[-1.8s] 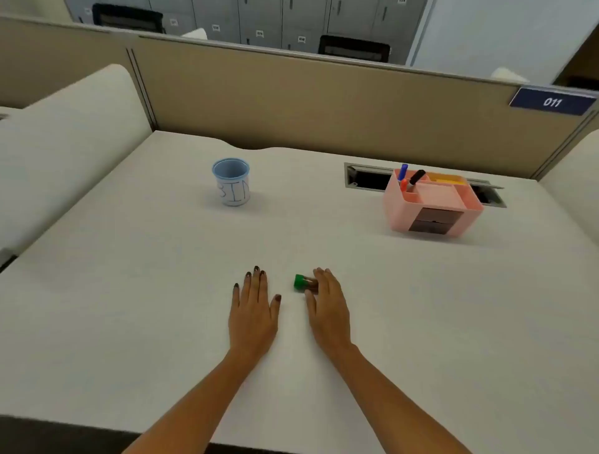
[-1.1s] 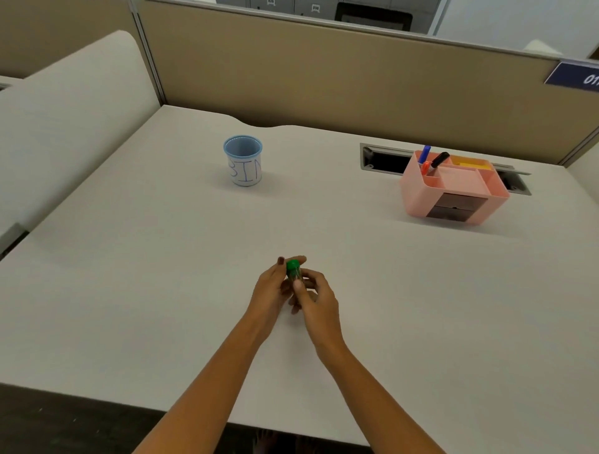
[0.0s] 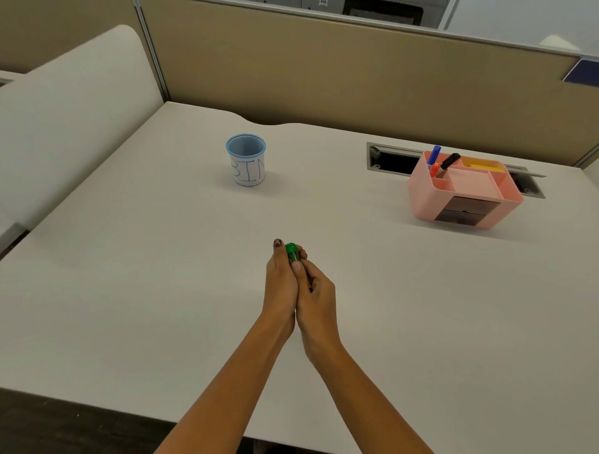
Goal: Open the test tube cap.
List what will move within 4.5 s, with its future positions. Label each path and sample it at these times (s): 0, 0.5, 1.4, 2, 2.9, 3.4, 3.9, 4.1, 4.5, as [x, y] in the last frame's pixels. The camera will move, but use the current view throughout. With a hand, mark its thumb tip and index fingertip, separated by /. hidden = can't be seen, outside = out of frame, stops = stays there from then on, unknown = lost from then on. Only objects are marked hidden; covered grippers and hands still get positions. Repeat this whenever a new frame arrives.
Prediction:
clear test tube: [297, 264] [295, 257] [293, 246] [291, 242] [308, 248] [307, 250] [308, 244] [311, 245] [313, 244]
green test tube cap: [291, 250] [289, 246] [283, 224] [273, 210] [282, 207] [287, 205] [276, 196] [281, 197] [294, 199]
left hand: [281, 241]/[307, 250] [281, 237]/[307, 253] [269, 214]/[301, 222] [255, 203]/[290, 202] [264, 200]/[296, 203] [270, 194]/[302, 206] [261, 191]/[294, 194] [266, 190]/[300, 194] [276, 190]/[313, 196]
right hand: [297, 263]/[287, 256] [295, 258]/[286, 254] [288, 248]/[286, 230] [283, 244]/[289, 223] [298, 249]/[306, 230] [292, 251]/[298, 232] [297, 244]/[301, 225] [299, 244]/[304, 224] [302, 243]/[305, 223]

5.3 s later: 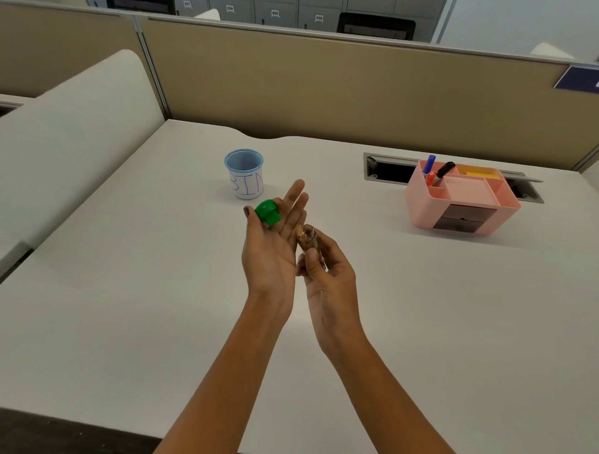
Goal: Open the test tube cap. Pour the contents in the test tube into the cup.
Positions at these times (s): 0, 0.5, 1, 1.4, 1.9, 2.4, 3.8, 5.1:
clear test tube: [311, 245] [332, 241] [334, 240] [318, 219] [293, 176] [271, 149] [263, 146] [256, 139]
green test tube cap: [268, 212] [303, 277] [303, 299] [303, 294] stops
left hand: [250, 208]/[292, 194] [309, 279]/[301, 269] [313, 304]/[303, 290] [284, 262]/[274, 249] [252, 205]/[232, 196] [255, 185]/[225, 171] [256, 183]/[231, 169] [257, 194]/[229, 180]
right hand: [308, 247]/[304, 228] [334, 249]/[331, 235] [336, 250]/[333, 233] [326, 228]/[317, 220] [300, 178]/[302, 175] [276, 148]/[286, 147] [266, 144]/[278, 136] [255, 140]/[258, 121]

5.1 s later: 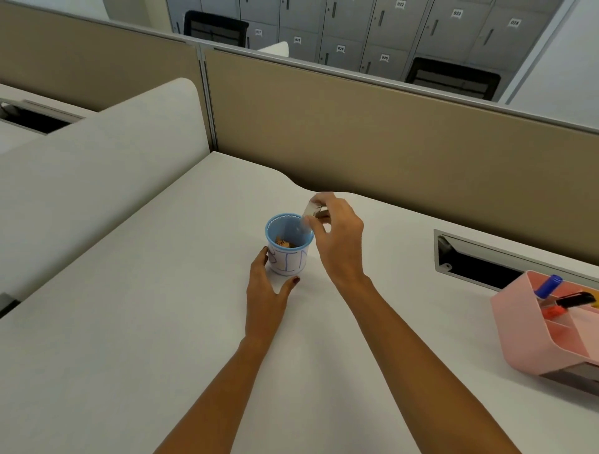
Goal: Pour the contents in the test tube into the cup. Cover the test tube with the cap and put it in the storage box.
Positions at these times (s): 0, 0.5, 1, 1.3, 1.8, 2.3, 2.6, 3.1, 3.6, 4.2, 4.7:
clear test tube: [312, 213] [306, 216] [346, 242] [373, 313] [408, 430] outside outside outside outside outside outside
left hand: [297, 276]/[266, 249] [294, 274]/[265, 250] [282, 298]/[263, 278] [318, 390]/[322, 373] outside outside/[329, 452] outside outside outside outside/[346, 453] outside/[360, 443]
right hand: [310, 214]/[318, 192] [304, 216]/[315, 196] [353, 239]/[395, 231] [382, 314]/[422, 310] [416, 434]/[456, 430] outside outside outside outside outside outside

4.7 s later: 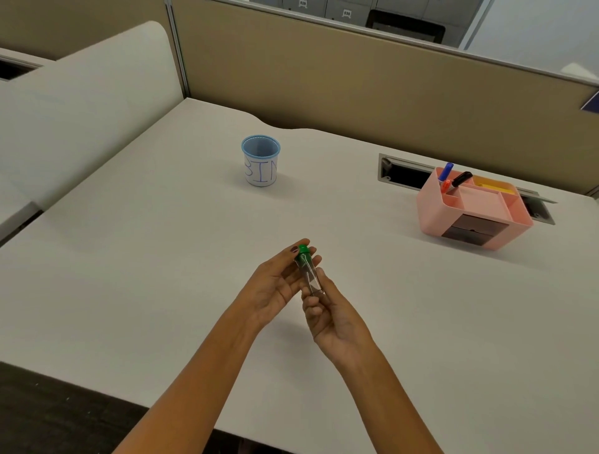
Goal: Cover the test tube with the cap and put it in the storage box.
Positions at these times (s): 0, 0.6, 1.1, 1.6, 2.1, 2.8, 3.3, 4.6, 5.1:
clear test tube: [312, 275] [307, 266] [307, 274] [310, 272] [309, 272] [296, 280] [297, 278] [485, 206] [505, 200]
green test tube cap: [303, 251] [302, 248] [301, 246] [302, 252] [299, 246] [302, 254] [301, 254] [482, 186] [501, 184]
left hand: [299, 250]/[311, 243] [295, 250]/[305, 240] [295, 247]/[307, 239] [298, 246]/[301, 240] [294, 239]/[300, 240] [296, 246]/[306, 252] [294, 247]/[303, 250] [360, 243]/[346, 218] [360, 242]/[344, 218]
right hand: [317, 268]/[300, 279] [303, 272]/[303, 278] [311, 266]/[292, 278] [300, 279]/[311, 267] [299, 276]/[311, 269] [273, 304]/[297, 246] [275, 299]/[297, 244] [487, 211]/[499, 211] [509, 202]/[520, 202]

